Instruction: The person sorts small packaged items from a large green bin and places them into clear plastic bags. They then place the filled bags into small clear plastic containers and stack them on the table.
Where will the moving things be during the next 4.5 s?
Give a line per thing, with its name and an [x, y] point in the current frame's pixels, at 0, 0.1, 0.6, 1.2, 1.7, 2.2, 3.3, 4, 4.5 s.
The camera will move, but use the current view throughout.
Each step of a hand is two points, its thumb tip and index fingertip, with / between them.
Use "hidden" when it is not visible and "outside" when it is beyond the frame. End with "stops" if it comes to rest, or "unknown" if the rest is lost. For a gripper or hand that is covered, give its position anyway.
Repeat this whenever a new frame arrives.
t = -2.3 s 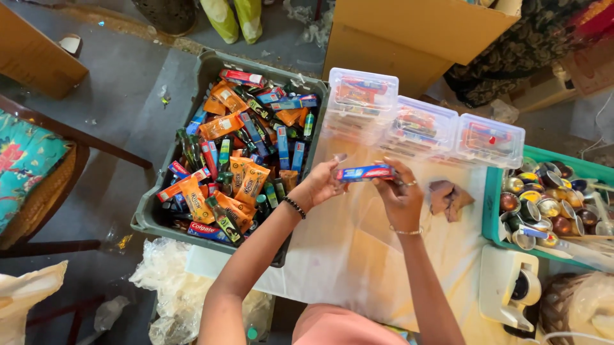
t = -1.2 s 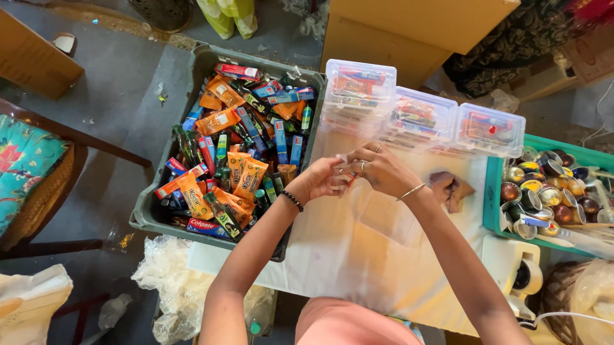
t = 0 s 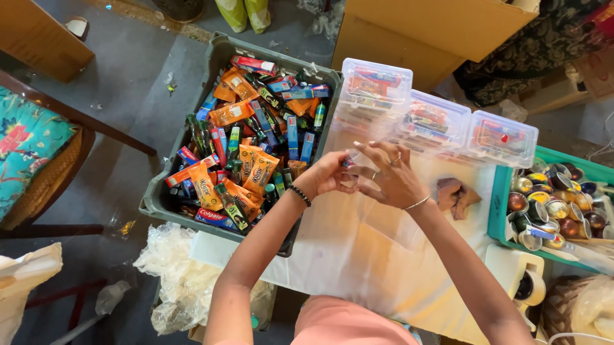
blue and red toothpaste box: [347, 164] [350, 164] [362, 164] [371, 196] [377, 228] [371, 222] [360, 216] [356, 215] [351, 213]
clear plastic bag with orange sachet: [353, 165] [353, 166] [354, 165] [362, 192] [369, 212] [367, 214] [360, 213] [356, 213] [351, 212]
left hand: [348, 152]/[352, 163] [350, 153]/[352, 164] [346, 152]/[358, 161] [330, 173]/[377, 180] [351, 210]/[362, 185] [352, 225]/[362, 183] [346, 219]/[362, 195] [339, 215]/[350, 187] [331, 217]/[344, 186]
right hand: [357, 189]/[354, 169] [352, 187]/[349, 169] [363, 175]/[368, 170] [407, 222]/[408, 221] [389, 250]/[401, 237] [377, 253]/[383, 246] [382, 248]/[379, 237] [404, 236]/[391, 233] [326, 124]/[308, 114]

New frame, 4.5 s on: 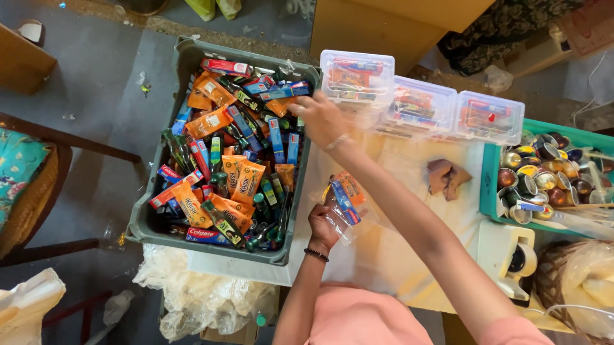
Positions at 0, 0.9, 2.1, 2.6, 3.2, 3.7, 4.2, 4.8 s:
blue and red toothpaste box: [344, 202] [337, 203] [364, 232] [381, 227] [383, 214] [379, 200] [391, 204] [381, 212]
clear plastic bag with orange sachet: [344, 201] [337, 206] [360, 225] [372, 215] [380, 211] [376, 194] [388, 200] [378, 207]
small dark green bottle: [300, 119] hidden [365, 256] [359, 221] [371, 217] [373, 206] [387, 211] [378, 219]
clear plastic lidded container: [393, 187] [393, 187] [393, 187] [393, 187] [393, 187] [393, 187] [393, 187] [382, 196]
left hand: [325, 208]/[335, 175] [315, 204]/[328, 177] [333, 223]/[349, 192] [345, 209]/[364, 192] [358, 215]/[369, 213] [362, 233]/[364, 220] [366, 198]/[372, 185] [363, 207]/[360, 172]
right hand: [311, 114]/[290, 105] [280, 131]/[280, 115] [378, 269]/[367, 255] [367, 239]/[369, 250] [392, 210]/[386, 205] [389, 191]/[384, 182] [389, 193]/[386, 186] [406, 199]/[415, 189]

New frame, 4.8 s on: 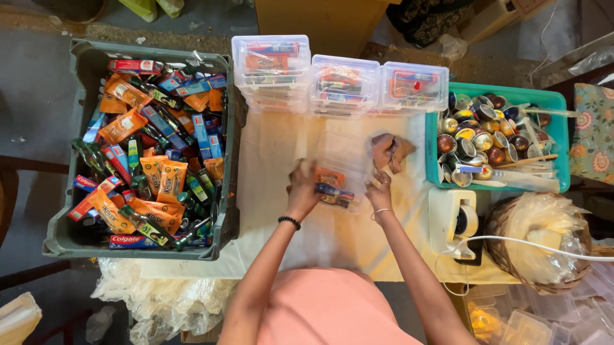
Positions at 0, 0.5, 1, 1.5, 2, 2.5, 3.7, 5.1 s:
blue and red toothpaste box: [335, 193] [335, 193] [323, 207] [332, 196] [339, 58] hidden hidden hidden
clear plastic bag with orange sachet: [333, 187] [333, 187] [324, 201] [332, 190] [339, 48] hidden hidden hidden
small dark green bottle: [333, 200] [333, 200] [322, 215] [333, 204] hidden hidden hidden hidden
clear plastic lidded container: [338, 182] [327, 199] [326, 201] [334, 191] [342, 50] [368, 66] stops
whitish stone-like weight: [542, 237] [542, 237] [542, 237] [542, 237] [542, 237] [542, 237] [549, 230] [605, 266]
left hand: [321, 195]/[314, 160] [295, 222]/[294, 185] [304, 219]/[302, 201] [306, 237]/[296, 206] [301, 249]/[297, 220] [298, 232]/[297, 218] [495, 247]/[512, 240] [517, 220]/[518, 219]
right hand: [368, 182]/[377, 171] [363, 201]/[348, 193] [334, 222]/[340, 200] [350, 203]/[355, 187] [363, 86]/[372, 81] [361, 239]/[355, 229] [510, 230]/[524, 215] [574, 265]/[591, 261]

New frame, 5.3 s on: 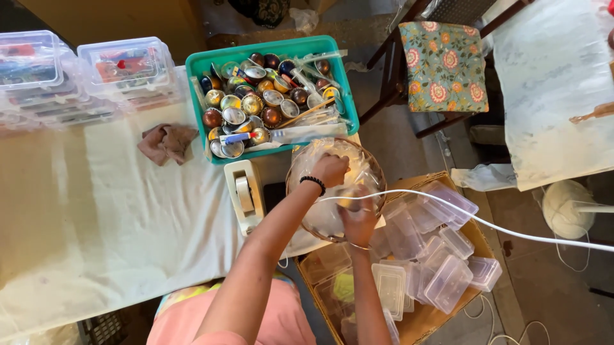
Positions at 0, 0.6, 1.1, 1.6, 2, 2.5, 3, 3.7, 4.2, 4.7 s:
whitish stone-like weight: [351, 198] [337, 197] stops
clear plastic bag: [341, 163] [284, 157] [173, 186] [144, 201] [119, 191] [124, 203] [107, 199] [116, 195] [108, 190] [103, 196]
orange sachet: outside outside outside outside outside [62, 166] [167, 205] [118, 191] [84, 186] [68, 191]
left hand: [344, 173]/[343, 169] [266, 134]/[268, 137] [154, 189]/[145, 186] [136, 239]/[126, 218] [115, 219]/[104, 202] [126, 213]/[126, 207] [125, 206]/[114, 194] [119, 212]/[115, 195] [119, 215]/[111, 195] [121, 220]/[114, 201]
right hand: [337, 204]/[358, 187] [367, 214]/[377, 200] [181, 288]/[167, 285] [152, 241]/[151, 210] outside [108, 168]/[117, 158] [193, 210]/[196, 206] [158, 197]/[161, 191] [141, 207]/[155, 181] [144, 194]/[144, 180]

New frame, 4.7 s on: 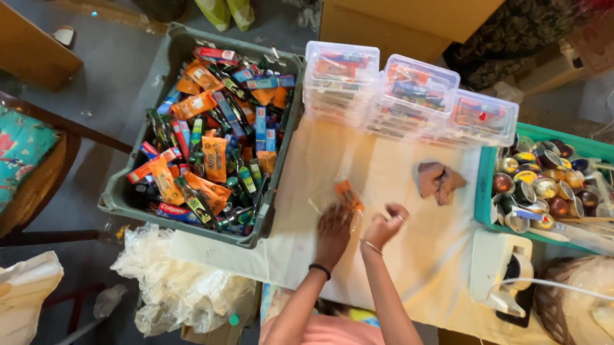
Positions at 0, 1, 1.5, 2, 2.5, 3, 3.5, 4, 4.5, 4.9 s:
clear plastic bag: [336, 199] [333, 196] [335, 199] [342, 198] [360, 194] [360, 194] [358, 191] [361, 190] stops
orange sachet: [348, 196] [348, 196] [348, 196] [341, 194] [370, 190] [370, 190] [370, 190] [367, 185] [353, 180] [353, 180]
blue and red toothpaste box: [260, 128] [377, 230] [358, 228] [365, 221] [369, 225] [356, 207] [344, 190] stops
right hand: [379, 215]/[390, 205] [385, 250]/[389, 246] [362, 240]/[364, 233] [372, 245]/[375, 239] [372, 248]/[376, 243] [359, 230]/[362, 225] [355, 224]/[354, 214] [350, 227]/[360, 211] [364, 239]/[368, 226] [374, 236]/[373, 227]

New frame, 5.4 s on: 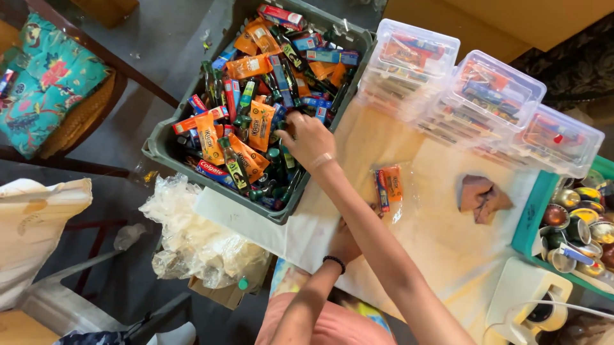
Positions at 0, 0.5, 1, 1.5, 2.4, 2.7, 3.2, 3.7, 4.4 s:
small dark green bottle: [286, 151] [418, 232] [411, 252] [409, 208] [406, 206] [406, 190] [400, 174] stops
left hand: [372, 234]/[379, 214] [364, 236]/[375, 215] [364, 231]/[376, 213] [363, 232]/[376, 214] [364, 232]/[374, 214] [365, 233]/[375, 214] [364, 235]/[375, 215] [359, 227]/[368, 209] [351, 231]/[359, 213]
right hand: [279, 129]/[290, 120] [433, 248]/[441, 241] [417, 272]/[422, 272] [414, 226]/[417, 227] [419, 222]/[422, 223] [414, 209]/[420, 208] [410, 225]/[427, 217] outside unknown

